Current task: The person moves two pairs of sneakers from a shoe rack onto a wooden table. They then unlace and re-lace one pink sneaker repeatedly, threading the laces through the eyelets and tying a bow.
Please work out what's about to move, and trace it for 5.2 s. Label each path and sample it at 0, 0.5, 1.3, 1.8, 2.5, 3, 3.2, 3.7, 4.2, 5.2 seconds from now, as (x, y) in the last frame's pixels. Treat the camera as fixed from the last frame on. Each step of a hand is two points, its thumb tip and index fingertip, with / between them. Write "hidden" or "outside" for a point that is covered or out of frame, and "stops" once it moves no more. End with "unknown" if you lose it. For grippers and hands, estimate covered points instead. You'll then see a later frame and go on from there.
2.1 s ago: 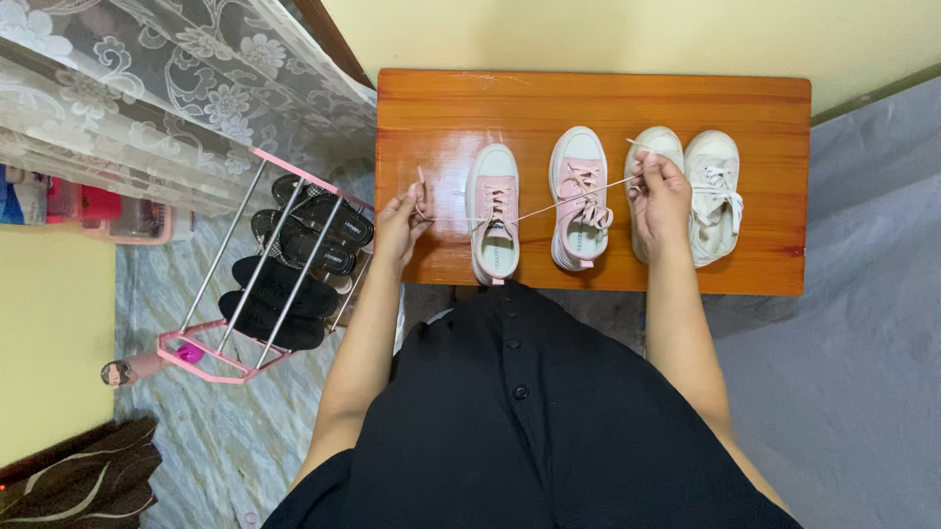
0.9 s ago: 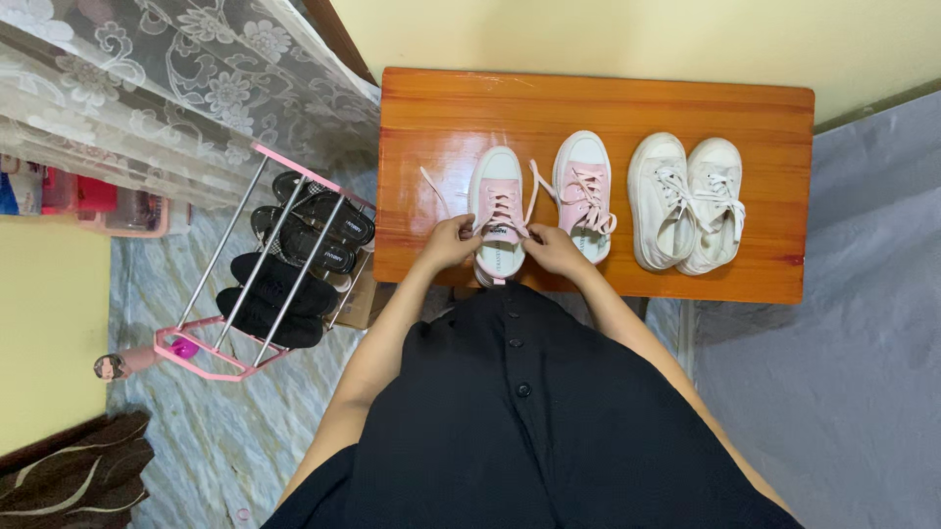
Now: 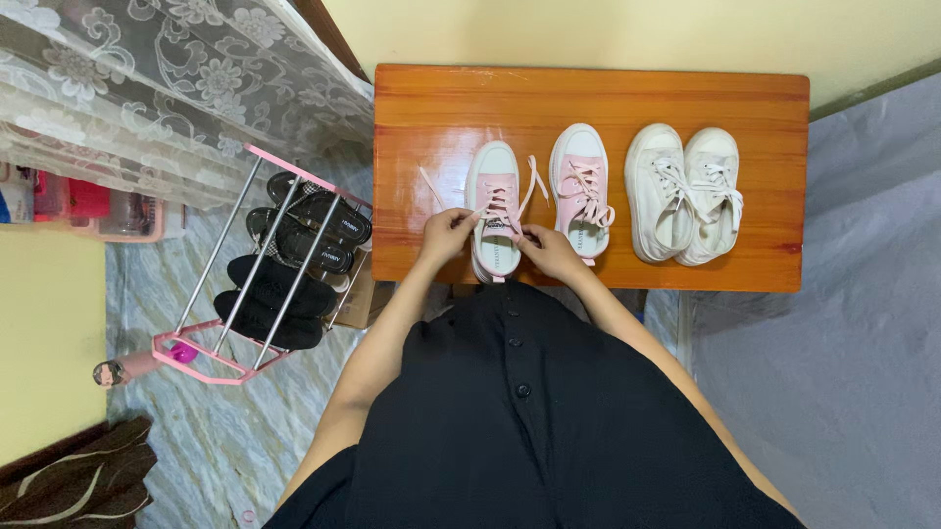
left hand: (474, 219)/(474, 222) (470, 218)/(473, 218) (474, 217)/(476, 217) (474, 218)/(477, 218) (474, 218)/(477, 218) (476, 217)/(479, 217) (478, 218)/(479, 218) (475, 218)/(477, 218) (474, 218)/(476, 219) (479, 221)/(478, 203)
right hand: (514, 239)/(520, 232) (511, 237)/(535, 213) (511, 208)/(514, 208) (502, 225)/(504, 214) (520, 226)/(520, 226) (534, 225)/(534, 224) (548, 210)/(545, 214) (546, 211)/(543, 213) (552, 208)/(549, 215) (601, 182)/(600, 184)

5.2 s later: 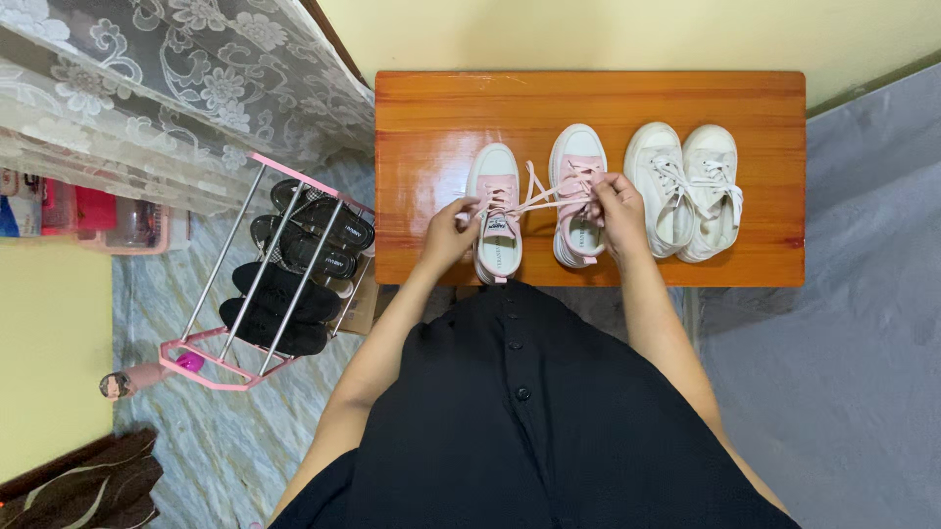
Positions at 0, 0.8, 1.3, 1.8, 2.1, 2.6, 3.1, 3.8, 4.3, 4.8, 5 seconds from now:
left hand: (478, 221)/(477, 204) (499, 217)/(497, 210) (502, 213)/(497, 208) (500, 216)/(502, 197) (496, 210)/(496, 196) (494, 202)/(493, 194) (491, 199)/(492, 188) (465, 185)/(473, 191) (451, 188)/(456, 192) (443, 188)/(443, 190) (449, 190)/(447, 190)
right hand: (598, 180)/(598, 182) (536, 226)/(536, 216) (533, 266)/(518, 255) stops

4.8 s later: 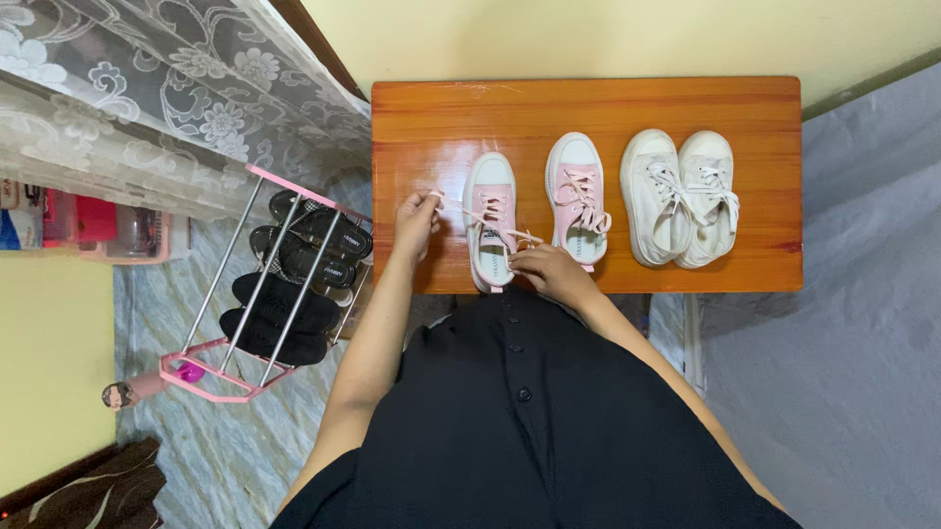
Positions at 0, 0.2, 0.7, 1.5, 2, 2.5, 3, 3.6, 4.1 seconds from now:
left hand: (436, 195)/(437, 197) (443, 197)/(441, 198) (427, 188)/(425, 186) (415, 194)/(413, 187) (414, 206)/(414, 209) (416, 199)/(415, 206) (401, 176)/(406, 185) (449, 217)/(433, 198) (469, 219)/(465, 220)

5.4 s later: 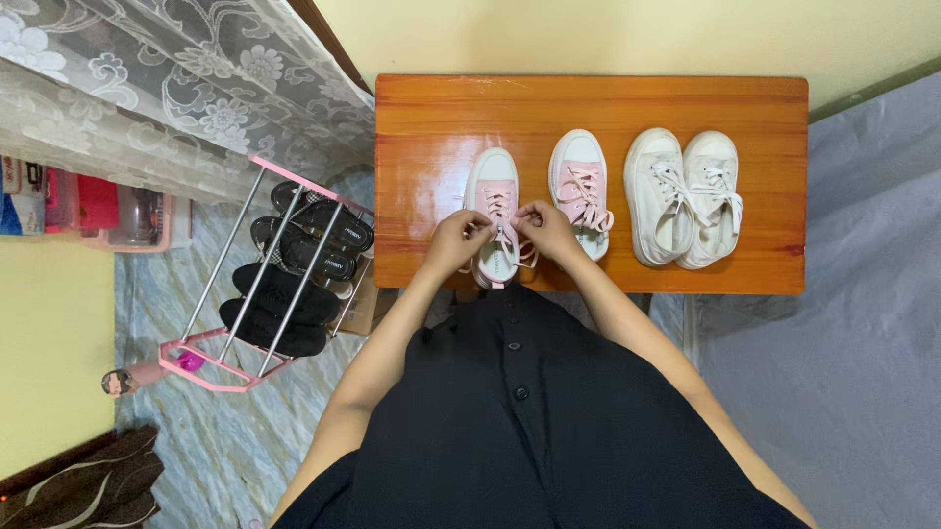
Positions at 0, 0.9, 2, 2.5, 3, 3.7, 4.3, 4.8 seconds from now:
pale pink shoelace: (498, 219) (496, 217) (495, 211) (496, 212) (496, 210) (501, 210) (503, 203) (508, 201)
right hand: (515, 221)/(521, 217) (506, 209)/(508, 206) (505, 199)/(506, 199) (499, 206)/(503, 205) (502, 208)/(509, 207) (505, 206)/(510, 206) (509, 194)/(511, 197) (530, 176)/(533, 186)

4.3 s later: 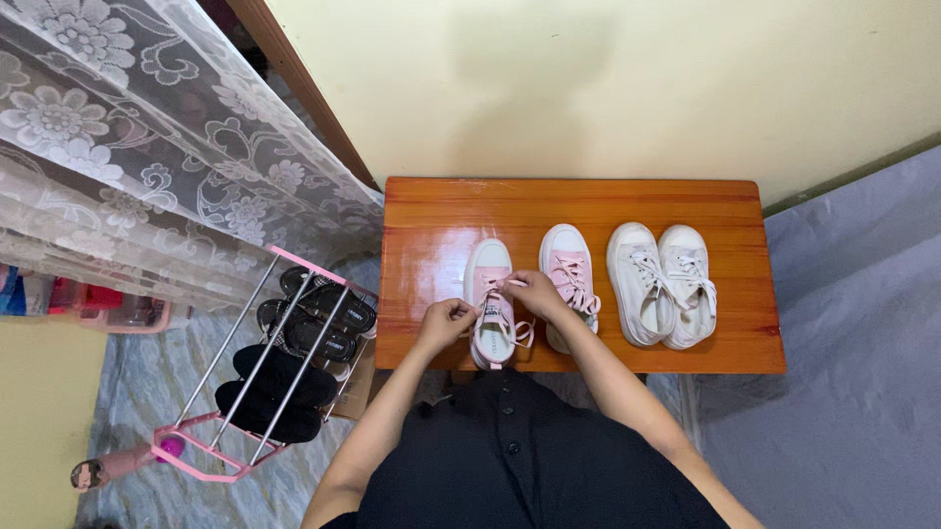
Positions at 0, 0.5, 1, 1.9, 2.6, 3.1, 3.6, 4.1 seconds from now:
left hand: (476, 313)/(473, 316) (479, 313)/(476, 316) (479, 316)/(476, 318) (478, 316)/(474, 319) (480, 319)/(476, 322) (481, 319)/(478, 322) (482, 319)/(479, 322) (486, 330)/(491, 308)
right hand: (502, 285)/(503, 287) (520, 269)/(523, 278) (526, 276)/(524, 282) (550, 273)/(547, 276) (515, 284)/(513, 262) (499, 281)/(501, 279) (553, 255)/(556, 254) (564, 258)/(569, 258)

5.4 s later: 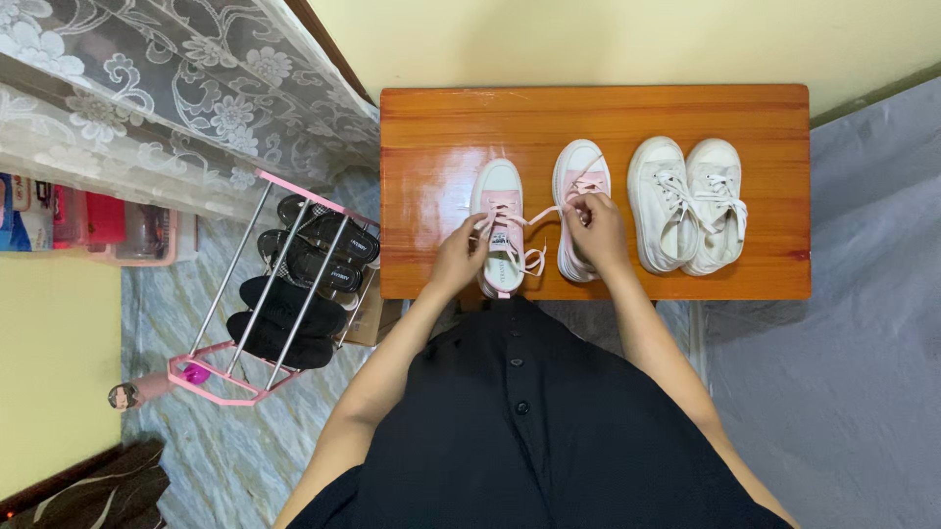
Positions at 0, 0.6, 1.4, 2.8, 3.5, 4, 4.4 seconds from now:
left hand: (484, 241)/(484, 217) (499, 220)/(495, 218) (492, 211)/(486, 209) (473, 200)/(472, 198) (492, 232)/(483, 234) (449, 184)/(454, 187) (470, 200)/(475, 206)
right hand: (566, 210)/(573, 208) (566, 215)/(569, 212) (512, 270)/(541, 214) (515, 271)/(560, 217) stops

